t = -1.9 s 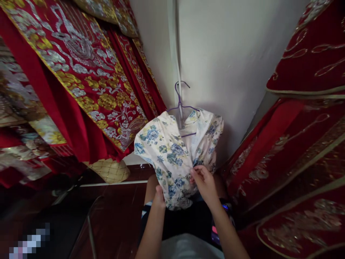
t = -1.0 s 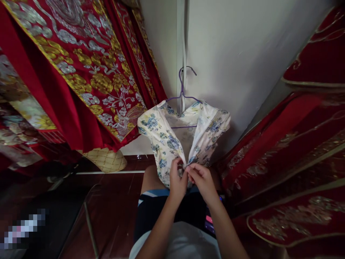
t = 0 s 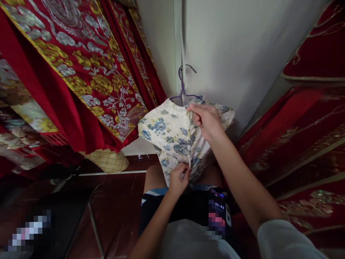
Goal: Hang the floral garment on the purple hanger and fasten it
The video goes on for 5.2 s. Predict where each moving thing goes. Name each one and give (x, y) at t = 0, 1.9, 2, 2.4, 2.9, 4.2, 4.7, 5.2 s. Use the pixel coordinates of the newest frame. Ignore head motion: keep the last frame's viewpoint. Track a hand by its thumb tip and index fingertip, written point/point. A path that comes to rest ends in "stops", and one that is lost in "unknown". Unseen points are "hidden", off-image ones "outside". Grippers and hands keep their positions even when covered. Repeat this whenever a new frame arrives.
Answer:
white floral garment: (182, 140) (199, 161) (199, 168) (194, 172) (179, 151) (191, 140) (196, 141) (193, 138)
left hand: (190, 168)/(192, 172) (188, 143)/(190, 151) (198, 143)/(198, 151) (185, 143)/(191, 148) (156, 147)/(154, 152) (160, 107)/(162, 109) (151, 107)/(154, 105) (155, 108)/(155, 111)
right hand: (188, 102)/(189, 111) (208, 149)/(204, 152) (206, 145)/(194, 155) (191, 158)/(187, 152) (192, 121)/(190, 123) (218, 113)/(220, 112) (219, 104)/(216, 111) (224, 113)/(214, 116)

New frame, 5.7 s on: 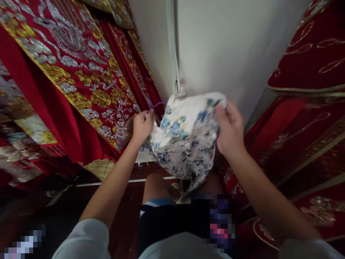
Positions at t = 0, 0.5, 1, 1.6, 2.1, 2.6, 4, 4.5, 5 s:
white floral garment: (186, 137) (137, 197) (186, 147) (186, 151) (173, 146) (177, 150) (182, 149) (176, 147) (189, 148)
purple wire hanger: (157, 106) (140, 145) (199, 92) (180, 103) (179, 103) (182, 106) stops
left hand: (154, 111)/(151, 122) (161, 117)/(163, 139) (147, 140)/(162, 138) (165, 163)/(163, 159) (179, 170)/(174, 160) (166, 172)/(152, 166) (185, 119)/(188, 120) (145, 107)/(148, 112) (154, 151)/(151, 154)
right hand: (222, 107)/(216, 102) (196, 146)/(197, 155) (245, 117)/(243, 120) (236, 129)/(233, 128) (184, 162)/(186, 169) (189, 168)/(190, 176) (191, 119)/(191, 126) (186, 138)/(187, 144) (191, 156)/(192, 162)

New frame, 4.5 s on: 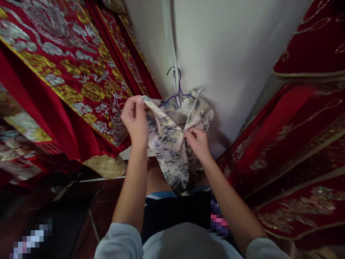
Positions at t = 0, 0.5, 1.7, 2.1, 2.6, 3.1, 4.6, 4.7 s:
white floral garment: (175, 140) (189, 142) (189, 192) (178, 157) (177, 148) (180, 143) (194, 140) (191, 140)
left hand: (141, 99)/(144, 105) (153, 146)/(151, 149) unknown
right hand: (185, 131)/(186, 137) (191, 149)/(192, 155) (201, 185)/(187, 178) (194, 136)/(194, 131) (193, 124)/(194, 125) (194, 125)/(193, 127) unknown

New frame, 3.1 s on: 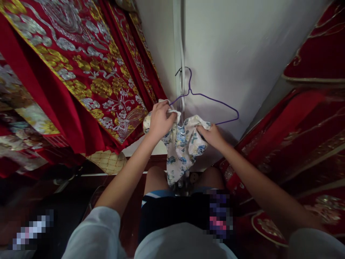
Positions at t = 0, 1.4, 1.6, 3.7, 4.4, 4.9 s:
white floral garment: (182, 144) (196, 142) (194, 142) (172, 150) (178, 150) (178, 147)
purple wire hanger: (190, 96) (186, 95) (185, 95) (180, 98) stops
left hand: (172, 114)/(171, 115) (156, 113)/(158, 116) (152, 114)/(155, 117) unknown

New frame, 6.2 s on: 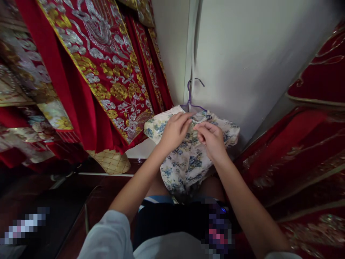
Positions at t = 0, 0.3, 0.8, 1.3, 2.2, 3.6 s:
white floral garment: (189, 153) (187, 151) (190, 144) (195, 150) (191, 192) (184, 152)
right hand: (197, 124)/(197, 130) (193, 129)/(195, 136) (192, 150)/(194, 156) (204, 162)/(209, 171) (185, 179)/(179, 172) (204, 132)/(207, 138)

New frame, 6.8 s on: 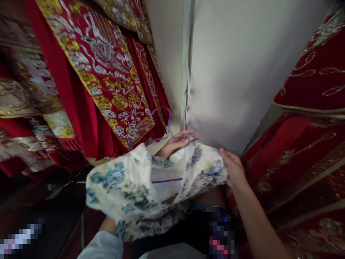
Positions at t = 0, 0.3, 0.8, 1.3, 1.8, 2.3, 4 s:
white floral garment: (154, 189) (188, 153) (193, 159) (188, 154) (184, 156) (186, 153) (192, 160)
purple wire hanger: (168, 140) (203, 107) (192, 114) stops
right hand: (219, 149)/(216, 156) (241, 130)/(240, 135) (242, 139)/(242, 141) (190, 169)/(193, 180) (197, 174)/(201, 184) (194, 167)/(194, 172) (200, 171)/(204, 179)

